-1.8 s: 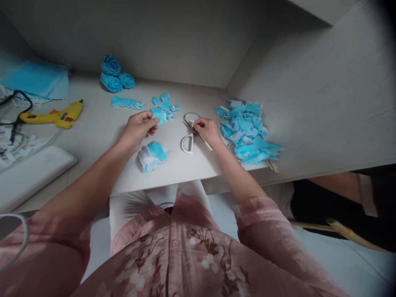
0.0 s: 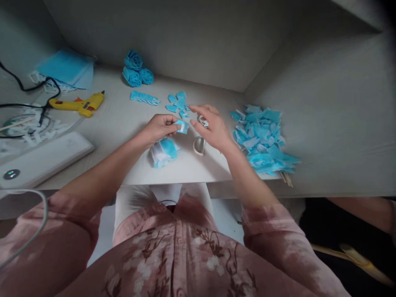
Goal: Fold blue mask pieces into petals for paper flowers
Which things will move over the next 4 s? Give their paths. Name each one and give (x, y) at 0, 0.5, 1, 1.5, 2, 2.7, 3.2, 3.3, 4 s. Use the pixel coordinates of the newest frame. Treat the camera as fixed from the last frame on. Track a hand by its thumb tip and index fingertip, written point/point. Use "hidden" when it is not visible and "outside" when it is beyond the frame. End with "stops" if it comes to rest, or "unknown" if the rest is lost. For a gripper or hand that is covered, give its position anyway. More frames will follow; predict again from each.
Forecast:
small blue mask piece: (182, 127) (183, 117) (183, 118) (185, 118) (182, 120) (182, 122) stops
left hand: (181, 128)/(177, 129) (184, 119)/(183, 115) (180, 122)/(174, 124) (180, 119)/(177, 117) (180, 122)/(174, 124) (178, 124)/(173, 127) stops
right hand: (191, 122)/(185, 110) (186, 115)/(182, 102) (190, 117)/(185, 106) (184, 119)/(184, 106) (189, 119)/(191, 105) (194, 120)/(193, 114) (198, 121)/(199, 119) (199, 119)/(200, 123) (197, 111)/(191, 118)

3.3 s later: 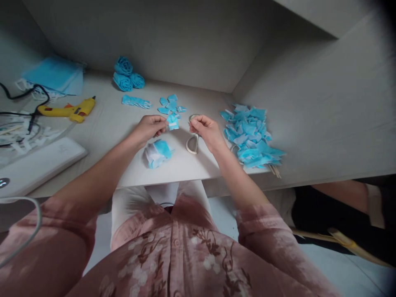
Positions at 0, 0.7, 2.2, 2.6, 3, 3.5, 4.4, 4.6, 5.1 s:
right hand: (190, 119)/(191, 123) (186, 112)/(181, 118) (70, 101)/(68, 93) (28, 135)/(6, 108) (70, 118)/(54, 102) (59, 116)/(45, 110) (97, 86)/(93, 84) (194, 91)/(191, 91) (201, 117)/(199, 120)

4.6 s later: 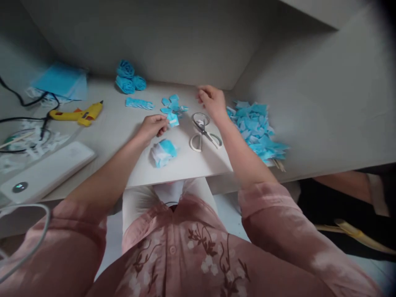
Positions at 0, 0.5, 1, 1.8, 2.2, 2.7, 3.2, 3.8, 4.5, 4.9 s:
small white tape piece: hidden hidden hidden (196, 114) (189, 112) (184, 121) (182, 122) (181, 122) (181, 121) (177, 123)
left hand: (169, 122)/(167, 125) (171, 122)/(168, 125) (173, 123)/(169, 128) (175, 123)/(172, 128) (177, 121)/(171, 128) (176, 121)/(171, 127) (175, 123)/(174, 126) (180, 121)/(175, 126) (179, 118)/(175, 117) (178, 127)/(176, 113)
right hand: (196, 90)/(193, 91) (204, 116)/(201, 119) (201, 119)/(200, 121) (202, 105)/(198, 114) (189, 111)/(191, 111) (183, 120)/(185, 119) (181, 121)/(182, 121) (181, 123)/(180, 122) (180, 122)/(181, 120) (183, 120)/(177, 122)

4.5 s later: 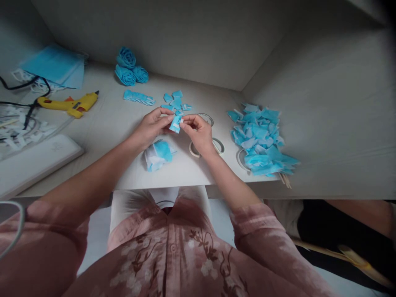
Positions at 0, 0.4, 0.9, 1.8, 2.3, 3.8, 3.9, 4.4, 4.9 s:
small blue mask piece: (176, 124) (172, 121) (172, 120) (178, 121) (172, 124) (172, 130) stops
left hand: (177, 119)/(173, 116) (176, 128)/(175, 111) (174, 127)/(173, 109) (178, 124)/(177, 110) (173, 119)/(170, 121) (173, 123)/(170, 125) stops
right hand: (178, 122)/(180, 120) (181, 120)/(176, 122) (183, 121)/(178, 120) (179, 123)/(180, 109) (176, 125)/(176, 112) (178, 126)/(176, 123) (176, 126)/(176, 125) (178, 126)/(177, 127) (176, 129)/(178, 131)

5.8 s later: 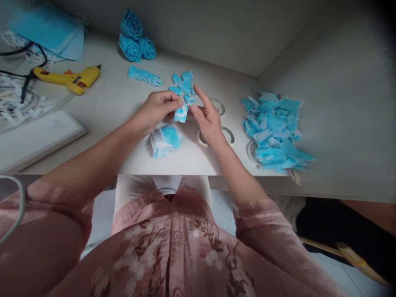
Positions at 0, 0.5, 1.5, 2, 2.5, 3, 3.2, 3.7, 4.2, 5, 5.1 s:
small blue mask piece: (181, 114) (181, 113) (187, 110) (186, 111) (187, 109) (186, 111) (187, 110) (190, 96) (174, 98) (175, 112) (175, 111)
left hand: (184, 102)/(180, 106) (178, 88)/(178, 95) (189, 108)/(186, 112) (189, 109)/(183, 111) (185, 110)/(179, 112) (188, 113)/(180, 114) (187, 111)/(181, 113) (164, 88)/(167, 88) stops
right hand: (192, 106)/(191, 88) (185, 110)/(187, 89) (193, 103)/(196, 83) (195, 103)/(197, 84) (198, 100)/(198, 84) (193, 103)/(193, 87) (194, 104)/(193, 89) (194, 92)/(192, 81) (182, 98)/(173, 87) (178, 109)/(172, 110) (178, 112)/(173, 112)

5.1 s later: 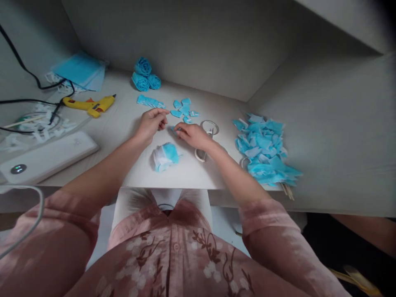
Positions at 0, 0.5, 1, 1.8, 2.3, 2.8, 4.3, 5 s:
small blue mask piece: (176, 130) (186, 119) (188, 120) (188, 120) (188, 120) (188, 120) (188, 120) hidden
stack of blue and white mask pieces: (165, 157) (165, 157) (165, 157) (165, 157) (165, 157) (165, 157) (180, 144) (201, 125)
left hand: (167, 116)/(168, 113) (170, 115)/(168, 116) (176, 113)/(175, 122) (176, 117)/(178, 126) (176, 115)/(178, 125) (181, 116)/(180, 128) (169, 156)/(178, 159) (165, 152)/(169, 135)
right hand: (178, 132)/(174, 132) (184, 122)/(187, 130) (181, 141)/(176, 140) (208, 144)/(207, 137) (208, 154)/(209, 139) (186, 158)/(178, 146) (191, 136)/(192, 140) (211, 124)/(213, 127)

